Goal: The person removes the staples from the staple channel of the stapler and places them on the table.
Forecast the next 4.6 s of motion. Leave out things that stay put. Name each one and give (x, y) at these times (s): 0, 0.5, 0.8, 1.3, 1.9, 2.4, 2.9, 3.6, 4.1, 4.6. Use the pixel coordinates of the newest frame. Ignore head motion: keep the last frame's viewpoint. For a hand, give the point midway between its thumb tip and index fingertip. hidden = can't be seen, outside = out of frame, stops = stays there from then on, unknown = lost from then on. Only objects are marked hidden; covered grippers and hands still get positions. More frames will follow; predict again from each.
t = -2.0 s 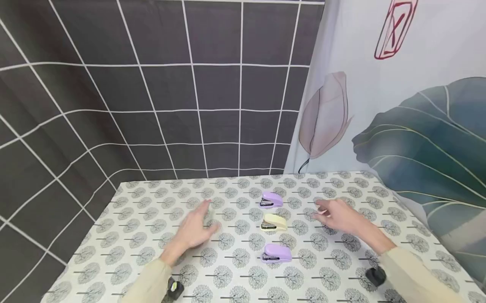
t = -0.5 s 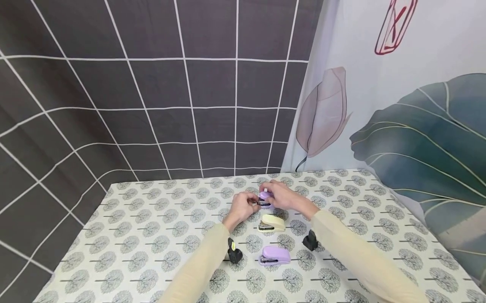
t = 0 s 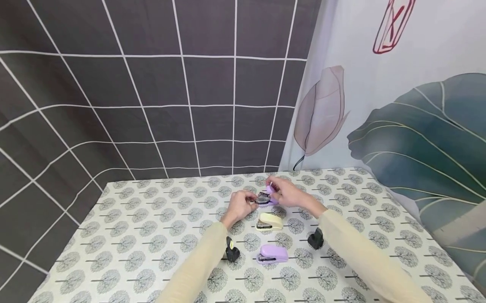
right hand: (272, 193) (282, 192) (287, 193) (296, 197) (286, 187) (270, 200) (267, 204) stops

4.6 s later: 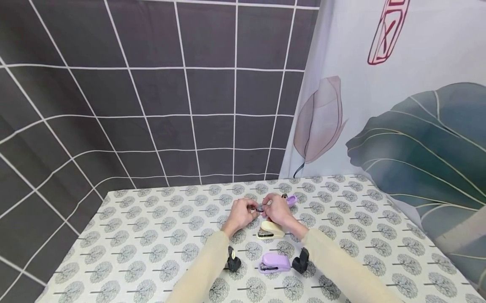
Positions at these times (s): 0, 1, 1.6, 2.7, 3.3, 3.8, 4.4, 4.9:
strip of silver staples: hidden (271, 199) (286, 193) (308, 198) (303, 205) (302, 208) (302, 208) hidden
right hand: (266, 208) (277, 199) (289, 194) (310, 199) (308, 207) (307, 209) (307, 210) (311, 206)

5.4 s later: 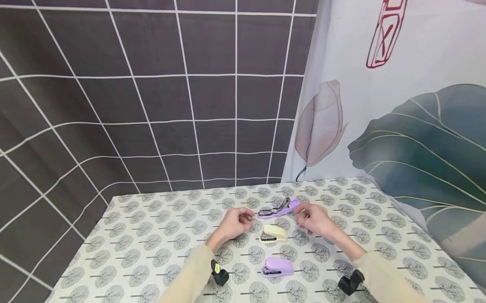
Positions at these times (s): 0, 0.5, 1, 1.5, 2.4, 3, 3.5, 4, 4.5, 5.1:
left hand: (257, 223) (267, 237) stops
right hand: (299, 219) (280, 229) (274, 233) (269, 233) (278, 228) (287, 227) (291, 227) (297, 228) (301, 230) (306, 231)

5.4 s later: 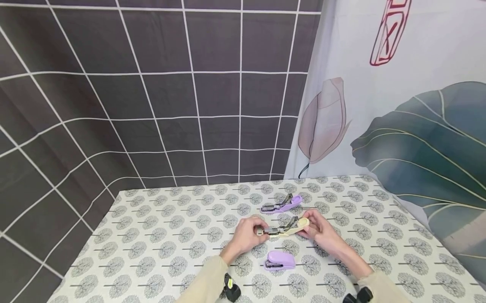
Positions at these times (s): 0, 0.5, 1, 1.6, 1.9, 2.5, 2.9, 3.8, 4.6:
pale yellow mini stapler: (285, 230) (282, 231) (275, 232) (280, 230) stops
right hand: (308, 226) (299, 218) (283, 227) (277, 235) (277, 236) (274, 234) (276, 235) (274, 235) (273, 231)

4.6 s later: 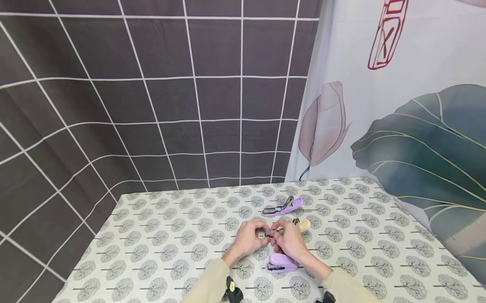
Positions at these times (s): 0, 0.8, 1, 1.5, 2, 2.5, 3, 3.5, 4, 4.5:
strip of silver staples: (274, 231) (276, 229) (279, 225) (289, 221) (301, 219) (312, 218) (321, 219) (323, 224) (320, 230) (319, 233)
right hand: (274, 234) (278, 231) (281, 229) (290, 224) (300, 221) (312, 218) (322, 219) (325, 225) (324, 233) (322, 235)

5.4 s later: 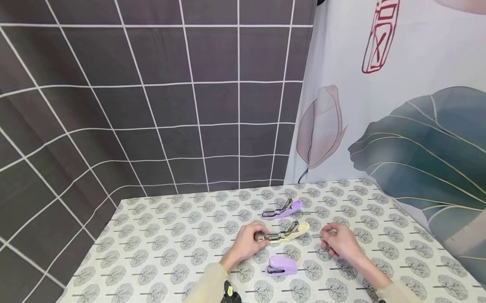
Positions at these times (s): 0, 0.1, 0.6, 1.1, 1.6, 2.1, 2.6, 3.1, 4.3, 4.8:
purple mini stapler: (282, 266) (282, 266) (282, 266) (280, 265) (278, 265) (278, 265) (278, 265) (282, 264) (289, 264) (292, 265)
left hand: (273, 240) (273, 240) (261, 247) (274, 270) (276, 272) stops
right hand: (326, 235) (326, 234) (308, 242) (286, 261) (281, 268) (277, 268) (278, 267) (289, 263) (301, 261) (306, 262)

